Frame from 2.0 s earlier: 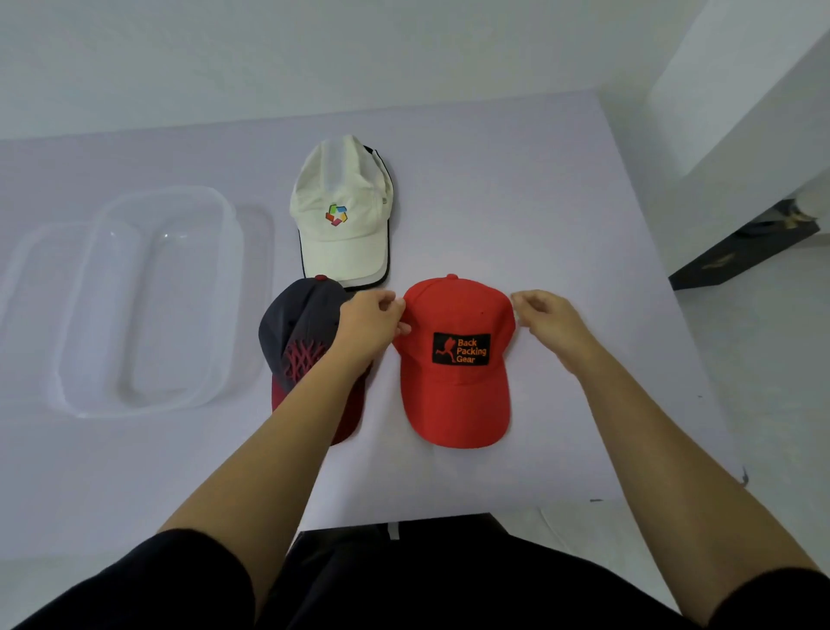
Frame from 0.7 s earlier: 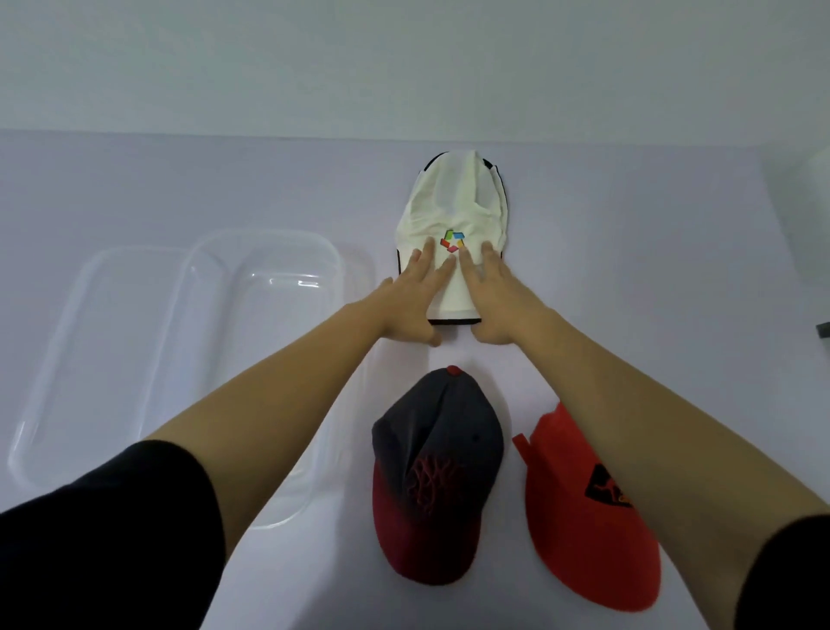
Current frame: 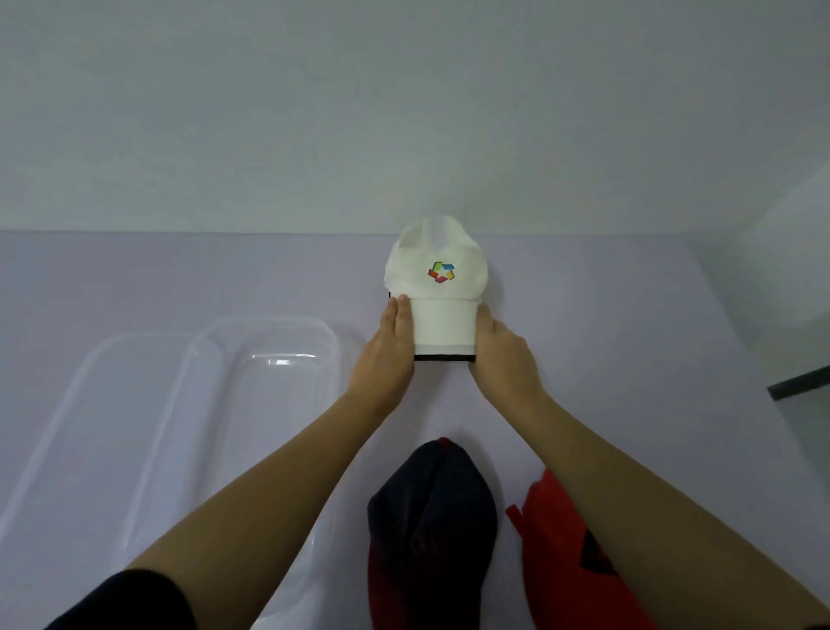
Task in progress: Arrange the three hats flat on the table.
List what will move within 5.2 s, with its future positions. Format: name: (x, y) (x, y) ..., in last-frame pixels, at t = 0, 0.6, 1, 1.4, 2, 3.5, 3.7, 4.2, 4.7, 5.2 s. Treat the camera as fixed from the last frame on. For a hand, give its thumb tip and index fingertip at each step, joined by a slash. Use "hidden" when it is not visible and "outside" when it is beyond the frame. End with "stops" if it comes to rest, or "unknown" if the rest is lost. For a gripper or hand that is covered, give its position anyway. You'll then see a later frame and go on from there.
white cap with colorful star logo: (440, 286) (441, 283) (443, 294) (446, 300) (463, 310) (433, 346) (434, 360) (432, 374) stops
left hand: (403, 342)/(401, 290) (436, 352)/(409, 290) (445, 334)/(445, 288) (428, 369)/(423, 298) (461, 271)/(444, 263) (424, 309)/(423, 318) (424, 326)/(415, 330) (377, 322)/(380, 292) (413, 332)/(415, 330) (412, 328)/(417, 322)
right hand: (476, 343)/(476, 308) (459, 344)/(468, 287) (441, 348)/(469, 292) (456, 362)/(467, 296) (478, 376)/(455, 322) (474, 331)/(460, 337) (468, 345)/(463, 353) (470, 348)/(479, 325) (459, 334)/(461, 317) (457, 323)/(450, 316)

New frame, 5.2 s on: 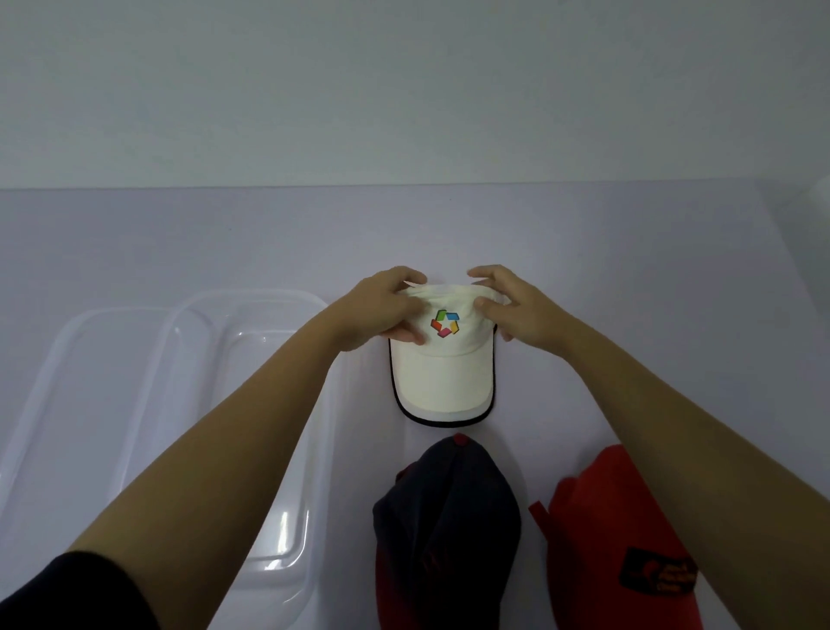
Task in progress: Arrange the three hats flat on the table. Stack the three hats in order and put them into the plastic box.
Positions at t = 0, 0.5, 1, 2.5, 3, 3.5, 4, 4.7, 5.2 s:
red cap with black patch: (620, 552) (620, 552) (620, 552) (631, 561) (640, 563) (635, 553) stops
navy cap with maroon brim: (445, 542) (445, 542) (445, 542) (445, 542) (445, 542) (445, 542) (447, 553) (443, 570) (457, 599)
left hand: (421, 303)/(427, 294) (422, 290)/(411, 301) (401, 290)/(398, 309) (588, 457)/(595, 486) (581, 457)/(585, 482) (570, 480)/(542, 444) (432, 501)/(394, 471) (438, 516)/(437, 505) (461, 556)/(460, 530)
right hand: (476, 296)/(466, 287) (477, 299)/(486, 317) (487, 298)/(489, 317) (708, 468)/(678, 499) (698, 447)/(715, 502) (712, 460)/(681, 438) (455, 548)/(480, 489) (461, 532)/(452, 509) (484, 557)/(481, 497)

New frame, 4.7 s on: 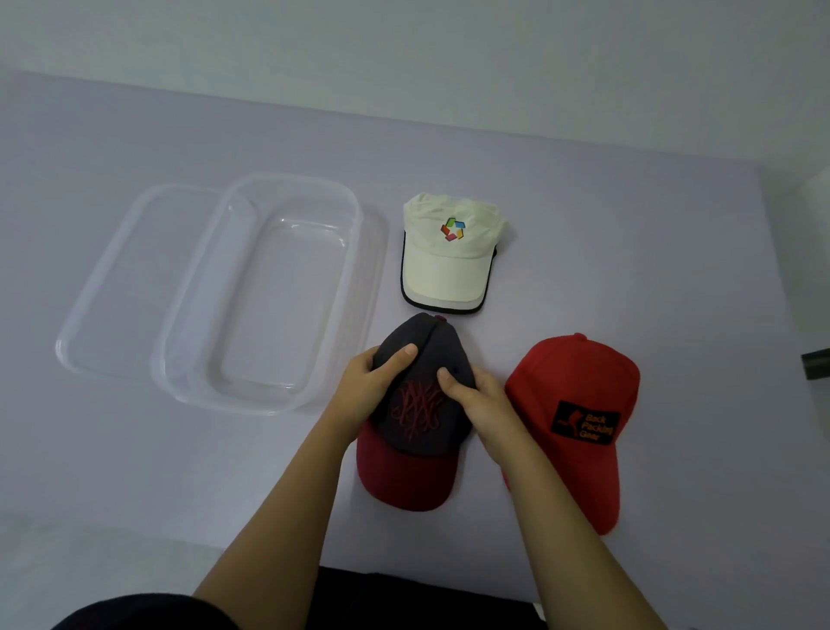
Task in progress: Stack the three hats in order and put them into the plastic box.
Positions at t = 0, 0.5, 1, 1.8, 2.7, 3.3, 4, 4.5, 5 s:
red cap with black patch: (576, 423) (576, 423) (576, 423) (576, 423) (576, 423) (576, 423) (569, 432) (566, 431) (560, 434)
navy cap with maroon brim: (416, 409) (422, 379) (229, 348) (242, 277) (263, 324) (270, 324) stops
left hand: (419, 349)/(420, 355) (429, 312)/(432, 317) (185, 271)/(242, 278) (220, 247)/(244, 245) (266, 258)/(268, 214) (540, 367)/(510, 326) (578, 393)/(555, 386) (580, 388)/(564, 382) (563, 385)/(557, 374)
right hand: (435, 371)/(431, 359) (445, 336)/(450, 300) (210, 314)/(243, 276) (310, 320)/(343, 314) (331, 315)/(363, 304) (576, 408)/(656, 389) (571, 450)/(622, 384) (569, 455)/(615, 393) (565, 455)/(613, 396)

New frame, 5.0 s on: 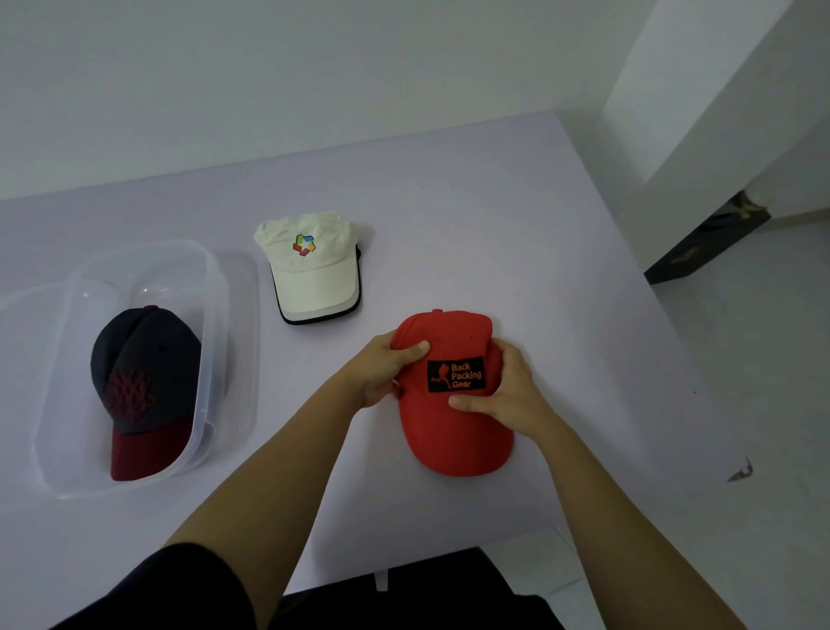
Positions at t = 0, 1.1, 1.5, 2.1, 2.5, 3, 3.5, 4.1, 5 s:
red cap with black patch: (451, 388) outside outside (122, 292) (143, 290) (111, 290) (133, 294) (133, 306) (133, 306)
navy cap with maroon brim: (145, 390) (135, 397) (162, 391) (148, 390) (148, 391) (150, 391) (162, 389) (166, 398) (166, 398)
left hand: (430, 344)/(430, 338) outside outside (89, 311)/(118, 307) (107, 313)/(102, 271) (74, 345)/(66, 348) (92, 335)/(109, 298) (192, 246)/(186, 200) (293, 241)/(300, 238)
right hand: (446, 404)/(484, 338) (91, 376)/(148, 301) (126, 401)/(161, 333) (111, 389)/(129, 315) (120, 369)/(158, 299) (137, 357)/(160, 336) (141, 345)/(179, 299) (265, 262)/(305, 225) (323, 262)/(344, 240)

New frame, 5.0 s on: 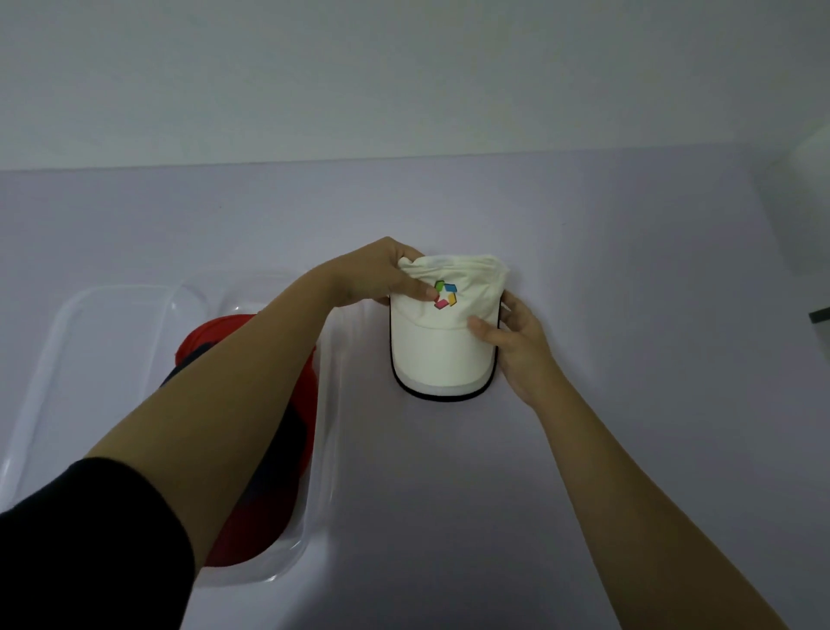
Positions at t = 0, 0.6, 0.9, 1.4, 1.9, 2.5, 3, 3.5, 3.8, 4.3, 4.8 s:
white cap with colorful star logo: (446, 322) (304, 312) (81, 311) outside (104, 240) (196, 320) (224, 319) (237, 322) (222, 317) stops
red cap with black patch: (246, 346) (246, 346) (246, 346) (246, 346) (187, 362) (188, 372) (188, 372) (188, 372) (188, 372) (218, 358) (200, 364)
navy cap with maroon brim: (268, 461) (268, 461) (268, 461) (244, 443) (211, 465) (195, 480) (195, 480) (195, 480) (195, 480) (195, 480) (204, 474)
left hand: (437, 299)/(437, 289) (246, 281)/(280, 241) outside/(85, 232) outside (107, 236)/(55, 216) (193, 327)/(175, 313) (199, 310)/(194, 319) (205, 302)/(206, 292) (189, 298)/(196, 288) (184, 346)/(182, 346) (135, 443)/(145, 449)
right hand: (463, 325)/(479, 291) (356, 292)/(360, 247) (285, 256)/(289, 257) (199, 446)/(252, 316) (195, 490)/(216, 335) (200, 380)/(231, 306) (275, 304)/(298, 286) (286, 309)/(301, 285) (276, 298)/(286, 277) (249, 348)/(279, 344) (245, 419)/(279, 418)

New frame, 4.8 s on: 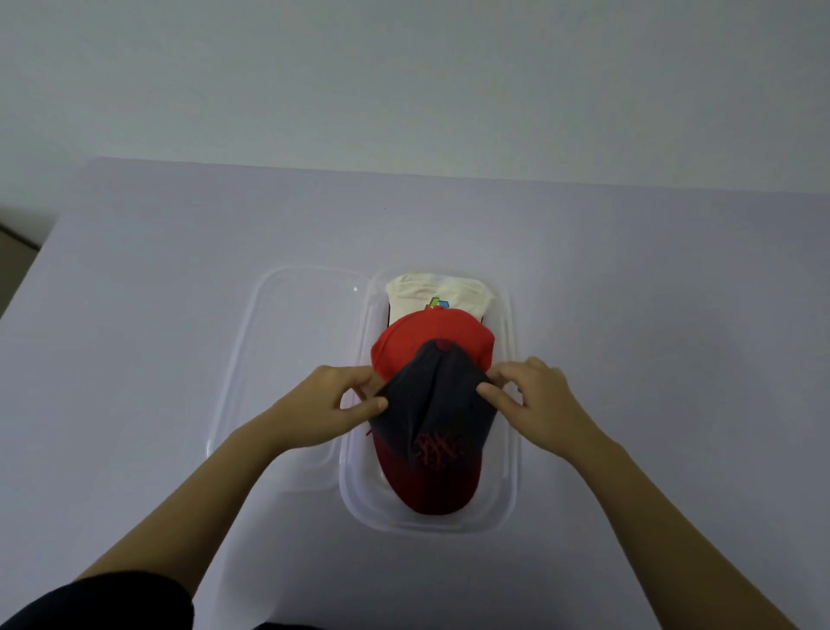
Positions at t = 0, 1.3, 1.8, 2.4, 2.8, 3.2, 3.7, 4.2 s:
clear plastic box lid: (289, 374) (289, 374) (272, 365) (423, 371) (431, 405) (434, 398) (436, 393) (432, 401)
left hand: (385, 391)/(386, 398) (252, 403)/(192, 398) (214, 381)/(172, 357) (348, 401)/(321, 367) (369, 389)/(352, 350) (372, 381)/(358, 343) (372, 378)/(365, 341) (375, 408)/(323, 373)
right hand: (478, 380)/(484, 387) (499, 435)/(522, 396) (504, 437)/(522, 401) (499, 377)/(532, 332) (491, 409)/(523, 374) (493, 399)/(523, 369) (491, 397)/(521, 366) (492, 417)/(542, 385)

